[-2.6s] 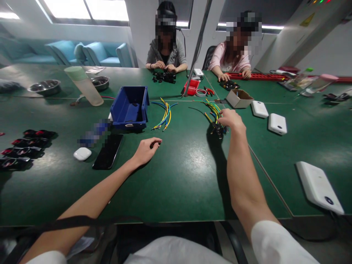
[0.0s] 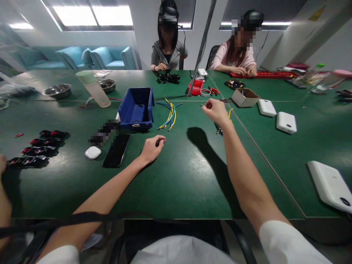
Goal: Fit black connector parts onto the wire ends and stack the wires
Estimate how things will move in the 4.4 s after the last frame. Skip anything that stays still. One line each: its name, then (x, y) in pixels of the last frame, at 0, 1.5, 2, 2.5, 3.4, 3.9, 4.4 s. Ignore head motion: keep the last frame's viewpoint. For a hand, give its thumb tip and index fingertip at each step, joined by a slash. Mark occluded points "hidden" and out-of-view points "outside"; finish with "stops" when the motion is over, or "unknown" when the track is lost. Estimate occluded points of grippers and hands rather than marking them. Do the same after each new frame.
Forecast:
right hand: (204, 108)/(205, 109) (173, 117)/(172, 120) (172, 120)/(171, 120) (172, 120)/(170, 121) (166, 121)/(171, 124) (171, 119)/(171, 123) (171, 115)/(173, 115)

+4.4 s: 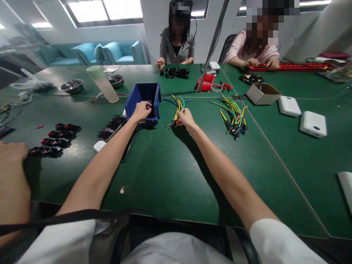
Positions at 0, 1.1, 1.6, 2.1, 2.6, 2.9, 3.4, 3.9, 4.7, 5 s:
green and yellow wire with ring terminal: (180, 109) (188, 107) (198, 116) (193, 113) (194, 113) (195, 114) stops
black connector sleeve: hidden (149, 108) (149, 105) (148, 104) (151, 112) (152, 117) (163, 132) stops
left hand: (151, 110)/(152, 107) (150, 112)/(153, 109) (151, 109)/(151, 107) (150, 105)/(149, 103) (152, 113)/(151, 111) (154, 118)/(153, 115) (166, 133)/(166, 131) (165, 136)/(168, 135) (164, 136)/(167, 136) (164, 135)/(165, 135)
right hand: (177, 112)/(179, 112) (181, 118)/(183, 115) (181, 126)/(184, 125) (181, 126)/(185, 126) (181, 126)/(186, 126) (181, 125)/(186, 126) (180, 126)/(186, 126) stops

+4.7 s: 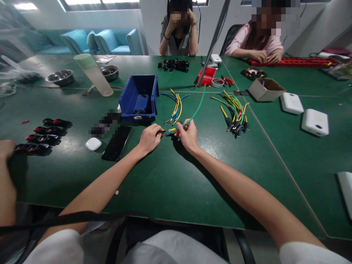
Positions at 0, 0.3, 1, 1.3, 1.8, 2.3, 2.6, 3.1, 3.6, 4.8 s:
right hand: (178, 123)/(184, 124) (177, 123)/(184, 124) (175, 124)/(182, 125) (176, 124)/(182, 125) (175, 125)/(181, 125) (174, 125)/(181, 126) (174, 126)/(180, 125) stops

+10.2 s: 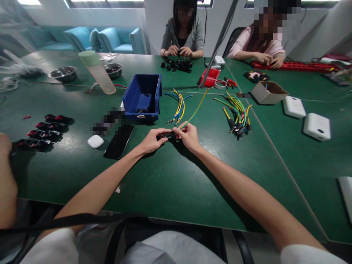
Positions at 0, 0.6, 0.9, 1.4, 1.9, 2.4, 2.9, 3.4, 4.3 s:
green and yellow wire with ring terminal: (195, 114) (195, 115) (195, 114) (196, 115) (195, 115) (195, 117) (190, 115) (182, 110) (175, 112)
right hand: (174, 129)/(179, 129) (173, 129)/(178, 131) (172, 130)/(177, 131) (171, 130)/(177, 133) (172, 130)/(177, 132) (172, 130)/(177, 131) (171, 131)/(176, 125) (171, 132)/(172, 124) (171, 134)/(171, 123)

